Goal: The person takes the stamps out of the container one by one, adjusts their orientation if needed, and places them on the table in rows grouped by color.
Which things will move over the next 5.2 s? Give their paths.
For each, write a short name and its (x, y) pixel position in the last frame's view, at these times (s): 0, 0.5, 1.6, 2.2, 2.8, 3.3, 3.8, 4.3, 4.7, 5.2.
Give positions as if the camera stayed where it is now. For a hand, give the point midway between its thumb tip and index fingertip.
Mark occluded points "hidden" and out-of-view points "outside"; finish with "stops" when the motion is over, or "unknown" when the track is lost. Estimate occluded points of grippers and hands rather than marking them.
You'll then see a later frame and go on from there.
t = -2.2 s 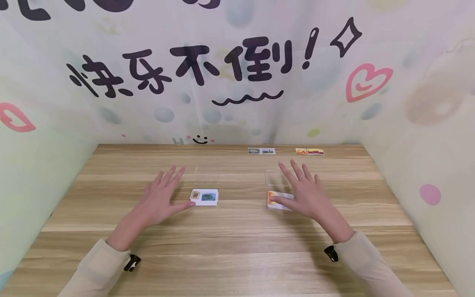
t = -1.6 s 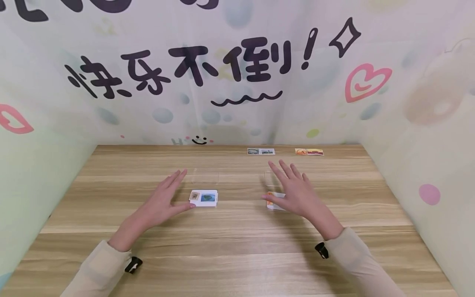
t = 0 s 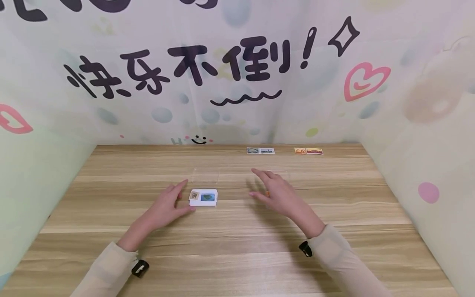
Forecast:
right hand: (250, 181) (247, 183) (235, 188) (230, 190) (224, 191) (221, 193) (220, 194) stops

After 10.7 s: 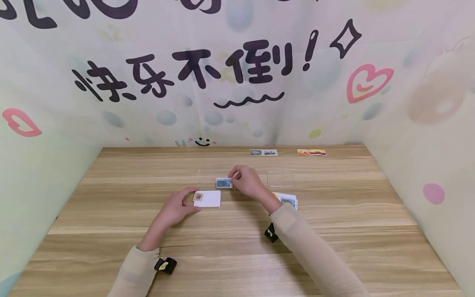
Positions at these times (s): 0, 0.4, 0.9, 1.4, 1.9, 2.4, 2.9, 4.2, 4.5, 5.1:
blue-green postage stamp: (223, 183) (225, 180) (226, 177) (226, 174) (231, 171) (233, 169) (234, 166) (241, 161) (242, 159) (243, 156)
right hand: (229, 179) (230, 176) (232, 174) (230, 170) (236, 167) (238, 166) (240, 163) (247, 157) (248, 155) (249, 153)

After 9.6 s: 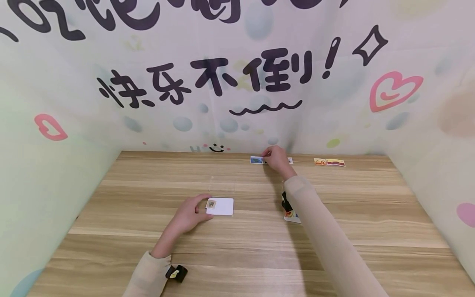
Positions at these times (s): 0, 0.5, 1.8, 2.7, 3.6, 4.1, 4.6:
right hand: (261, 158) (261, 158) (261, 157) (259, 162) (253, 166) (250, 170) (246, 175)

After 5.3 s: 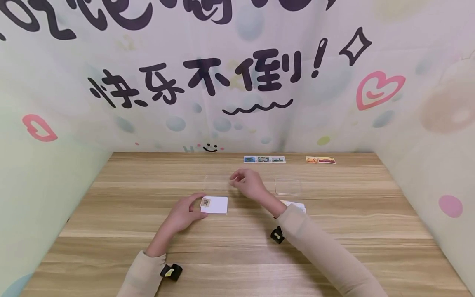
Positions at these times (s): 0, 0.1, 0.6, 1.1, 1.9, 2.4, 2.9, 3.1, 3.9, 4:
right hand: (230, 181) (228, 182) (223, 188) (219, 193) (214, 197) (211, 198) (210, 200) stops

